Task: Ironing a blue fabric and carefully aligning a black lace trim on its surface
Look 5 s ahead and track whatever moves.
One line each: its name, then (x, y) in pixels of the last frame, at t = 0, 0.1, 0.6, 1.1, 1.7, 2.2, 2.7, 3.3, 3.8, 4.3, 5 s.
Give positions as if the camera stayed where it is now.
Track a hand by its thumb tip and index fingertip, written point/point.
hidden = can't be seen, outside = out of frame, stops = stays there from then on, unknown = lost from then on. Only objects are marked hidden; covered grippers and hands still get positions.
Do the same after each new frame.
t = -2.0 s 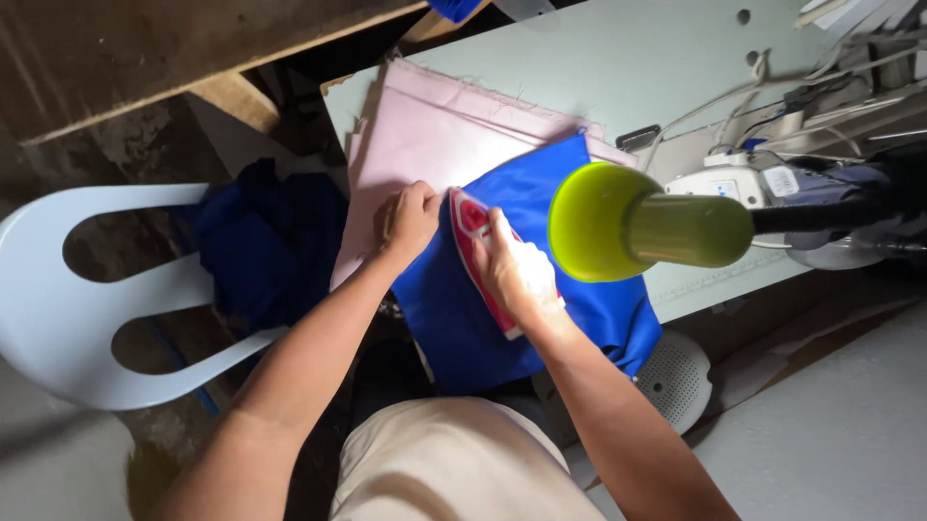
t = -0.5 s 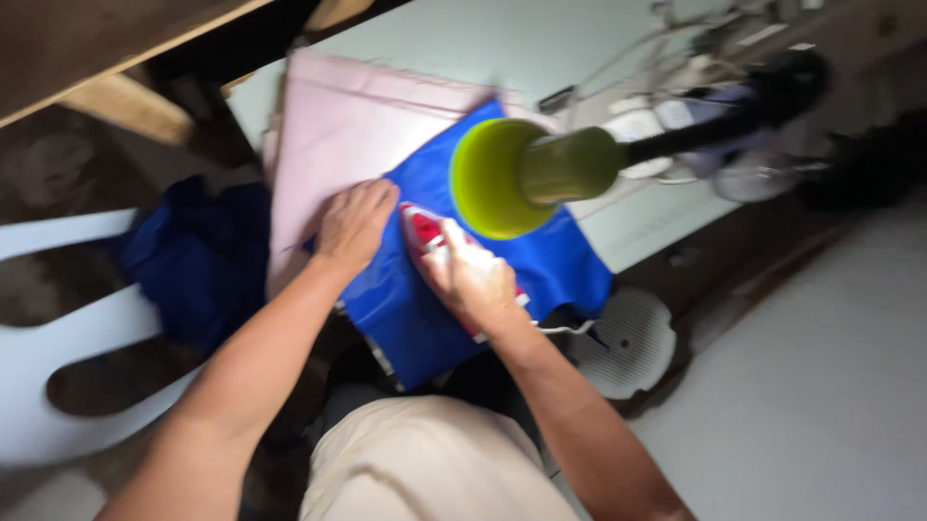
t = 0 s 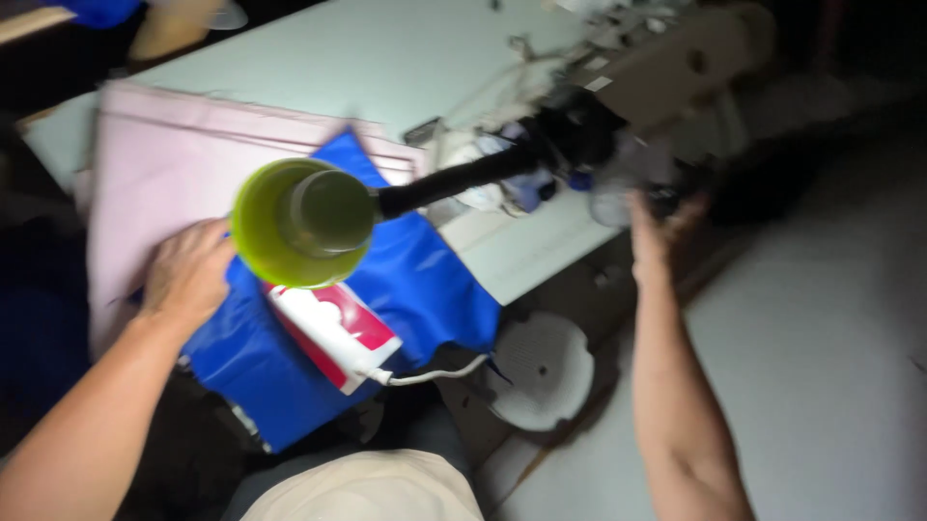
pink and white iron: (333, 330) (333, 330) (333, 330) (333, 330) (333, 330) (278, 286) (266, 277) (307, 324) (309, 331) (295, 311) (290, 298)
blue fabric with black lace trim: (340, 297) (338, 302) (328, 312) (299, 299) (299, 299) (299, 299) (299, 299) (302, 303) (311, 300) (311, 298) (319, 292)
translucent spray bottle with black nozzle: (632, 195) (628, 194) (316, 495) (179, 391) (130, 371) hidden hidden hidden hidden hidden hidden
left hand: (216, 273)/(243, 235) (213, 270)/(242, 229) (174, 268)/(185, 228) (187, 413)/(173, 330) (166, 394)/(106, 311) unknown
right hand: (634, 196)/(704, 196) (647, 176)/(663, 187) (335, 423)/(323, 410) (170, 302)/(207, 306) (238, 364)/(299, 295) (219, 278)/(240, 244) (200, 262)/(227, 232) (259, 318)/(286, 284) (262, 325)/(288, 288) (236, 303)/(264, 271) (231, 289)/(259, 264)

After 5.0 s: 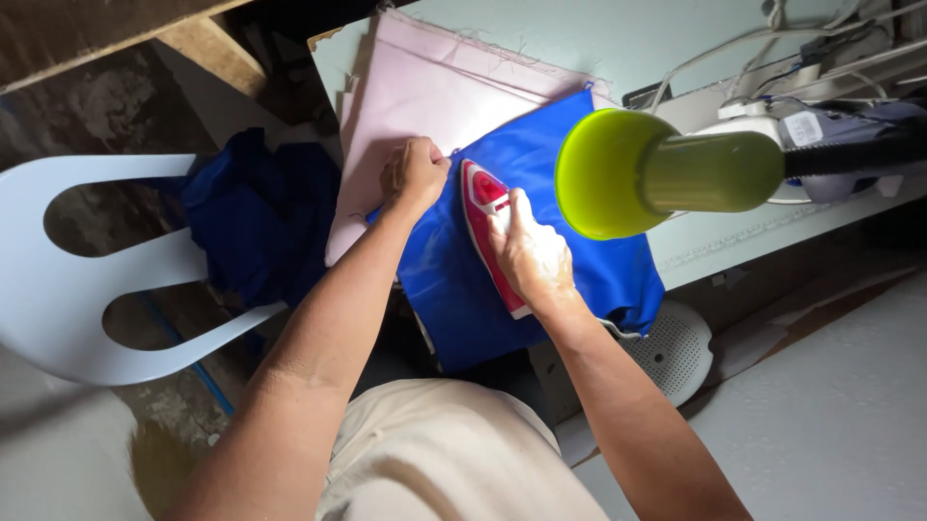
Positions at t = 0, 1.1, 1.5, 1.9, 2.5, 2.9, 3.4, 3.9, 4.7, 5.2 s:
pink and white iron: (500, 236) (537, 315) (521, 279) (512, 262) (497, 236) (496, 230) (512, 263) (498, 229) (562, 343) (541, 311)
blue fabric with black lace trim: (521, 236) (519, 238) (521, 236) (529, 241) (524, 237) (523, 235) (521, 237) (532, 240) (533, 256) (529, 248)
left hand: (444, 161)/(441, 164) (482, 208)/(471, 164) (467, 193)/(469, 163) (454, 168)/(442, 150) (442, 158)/(443, 158) (442, 157)/(446, 156) (442, 157)/(443, 155) (441, 146)/(442, 144) (507, 220)/(482, 165) (487, 206)/(478, 161)
right hand: (492, 219)/(509, 200) (536, 305)/(548, 277) (517, 270)/(532, 242) (505, 247)/(522, 220) (488, 218)/(507, 198) (487, 213)/(507, 193) (510, 254)/(527, 228) (484, 217)/(504, 192) (559, 337)/(570, 307) (540, 305)/(552, 278)

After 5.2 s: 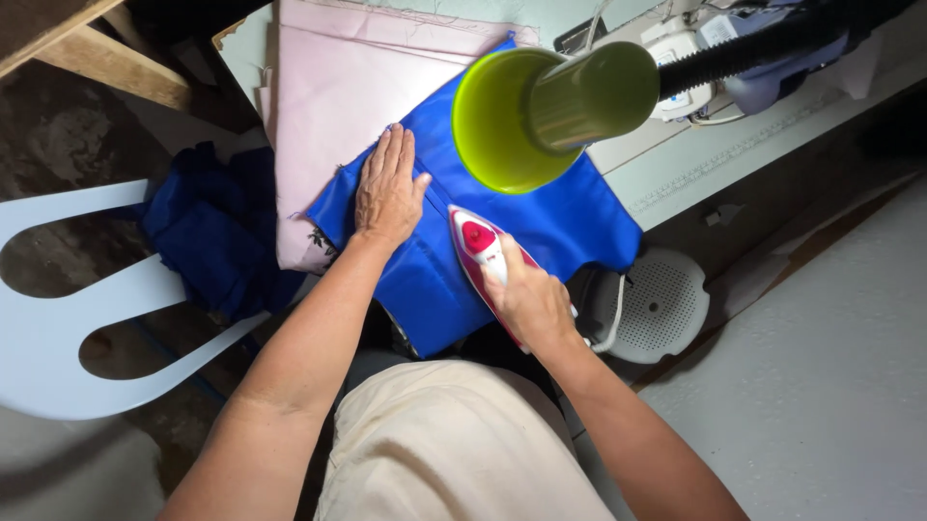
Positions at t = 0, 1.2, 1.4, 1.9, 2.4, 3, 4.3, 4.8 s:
pink and white iron: (494, 272) (477, 255) (507, 295) (507, 275) (693, 311) (788, 146) hidden (760, 159)
blue fabric with black lace trim: (471, 210) (476, 215) (482, 218) (487, 222) (482, 233) (511, 296) (65, 330) (381, 189)
left hand: (430, 173)/(410, 128) (432, 169)/(405, 131) (458, 199)/(410, 138) (434, 181)/(398, 130) (426, 180)/(377, 151) (448, 326)/(443, 332) outside (504, 293)/(507, 283)
right hand: (488, 266)/(500, 236) (469, 244)/(489, 214) (501, 288)/(516, 255) (492, 266)/(505, 235) (699, 306)/(713, 303) (785, 160)/(805, 190) outside (495, 281)/(496, 271)

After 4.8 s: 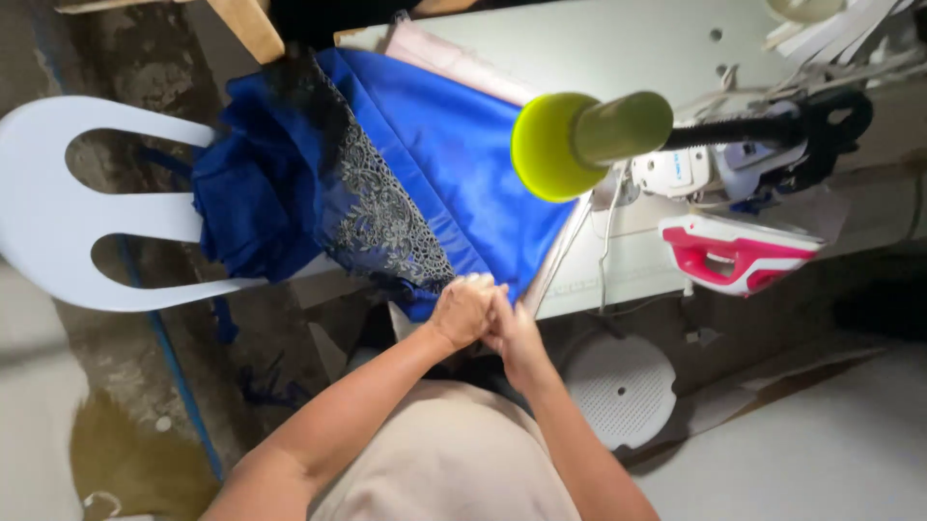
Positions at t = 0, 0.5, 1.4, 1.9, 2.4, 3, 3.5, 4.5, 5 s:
translucent spray bottle with black nozzle: hidden hidden outside outside (434, 256) (447, 278) (495, 332) outside hidden
left hand: (499, 311)/(504, 303) (389, 155)/(388, 136) (377, 132)/(358, 86) outside (446, 289)/(421, 235) (471, 309)/(444, 276) (527, 361)/(508, 328) (252, 25)/outside outside
right hand: (496, 297)/(497, 294) (527, 274)/(525, 281) (506, 304)/(550, 288) (504, 320)/(546, 305) (403, 236)/(443, 181) (423, 232)/(430, 232) (478, 280)/(483, 288) (699, 292)/(750, 321) (749, 274)/(767, 283)

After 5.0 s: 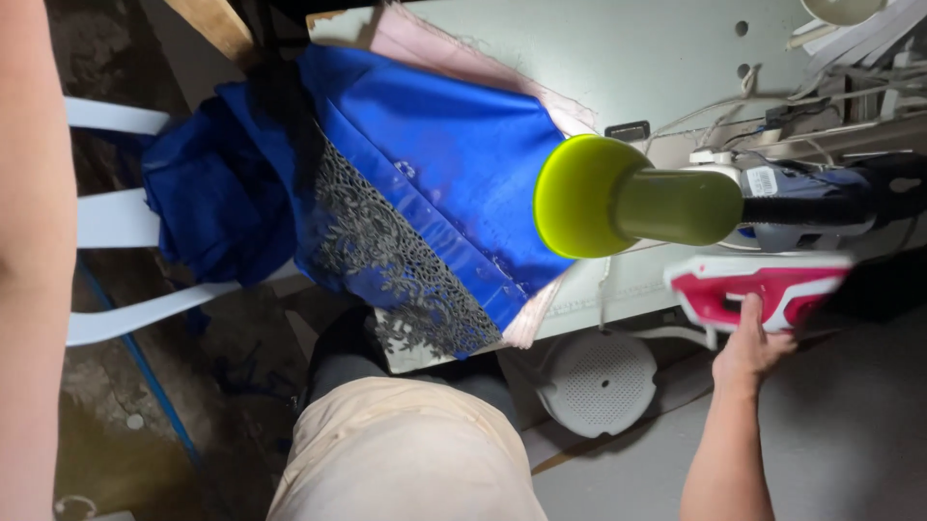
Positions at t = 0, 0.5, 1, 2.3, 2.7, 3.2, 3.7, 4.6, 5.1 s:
pink and white iron: (753, 292) (538, 324) (476, 252) (546, 325) (509, 278) (446, 219) (409, 185) (523, 279) (465, 242)
blue fabric with black lace trim: (420, 203) (434, 204) (440, 195) (438, 198) (439, 194) (432, 191) (433, 197) (435, 191) (423, 192)
left hand: outside (380, 158)/(310, 118) (404, 146)/(328, 104) (483, 242)/(448, 173) (399, 160)/(367, 129) (359, 126)/(330, 114) (355, 125)/(327, 114) (461, 181)/(443, 131) (312, 172)/(297, 144)
right hand: (753, 303)/(769, 311) (526, 323)/(530, 282) (457, 257)/(463, 217) (531, 322)/(533, 283) (480, 276)/(484, 237) (423, 224)/(431, 186) (387, 183)/(396, 145) (513, 267)/(529, 245) (436, 231)/(444, 198)

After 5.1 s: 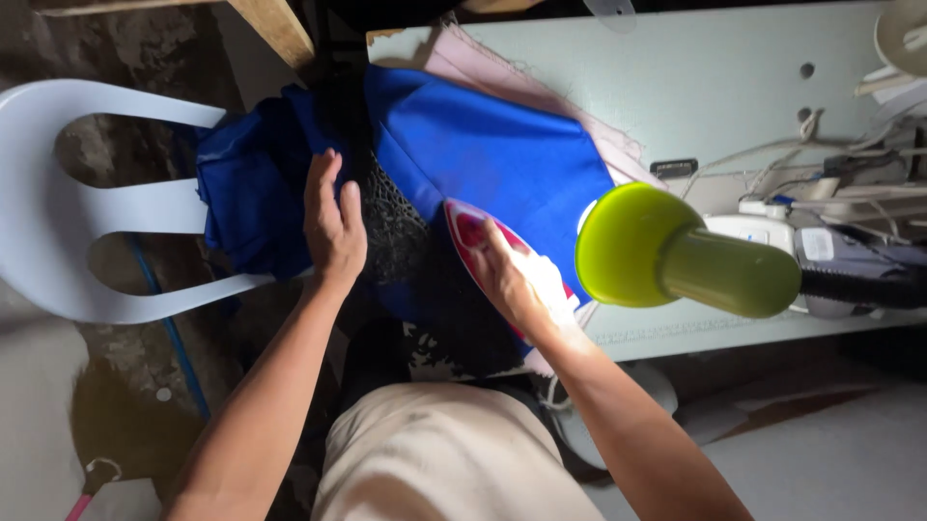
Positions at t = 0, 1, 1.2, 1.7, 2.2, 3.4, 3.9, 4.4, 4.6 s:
pink and white iron: (501, 266) (516, 275) (560, 333) (725, 419) (846, 334) (828, 335) stops
blue fabric with black lace trim: (463, 210) (480, 213) (473, 222) (489, 230) (490, 224) (519, 269) (523, 313) (497, 320) (472, 268)
left hand: (357, 181)/(346, 153) (461, 192)/(442, 160) (508, 228)/(488, 184) (537, 285)/(519, 228) (544, 345)/(543, 308) (519, 282)/(511, 233) (433, 206)/(417, 201) (376, 280)/(367, 284) (405, 161)/(385, 157)
right hand: (473, 250)/(483, 217) (479, 257)/(490, 223) (523, 307)/(532, 272) (710, 409)/(753, 407) (833, 338)/(849, 380) (618, 344)/(619, 348) (668, 386)/(665, 390) (662, 381)/(663, 385) (654, 389)/(652, 393)

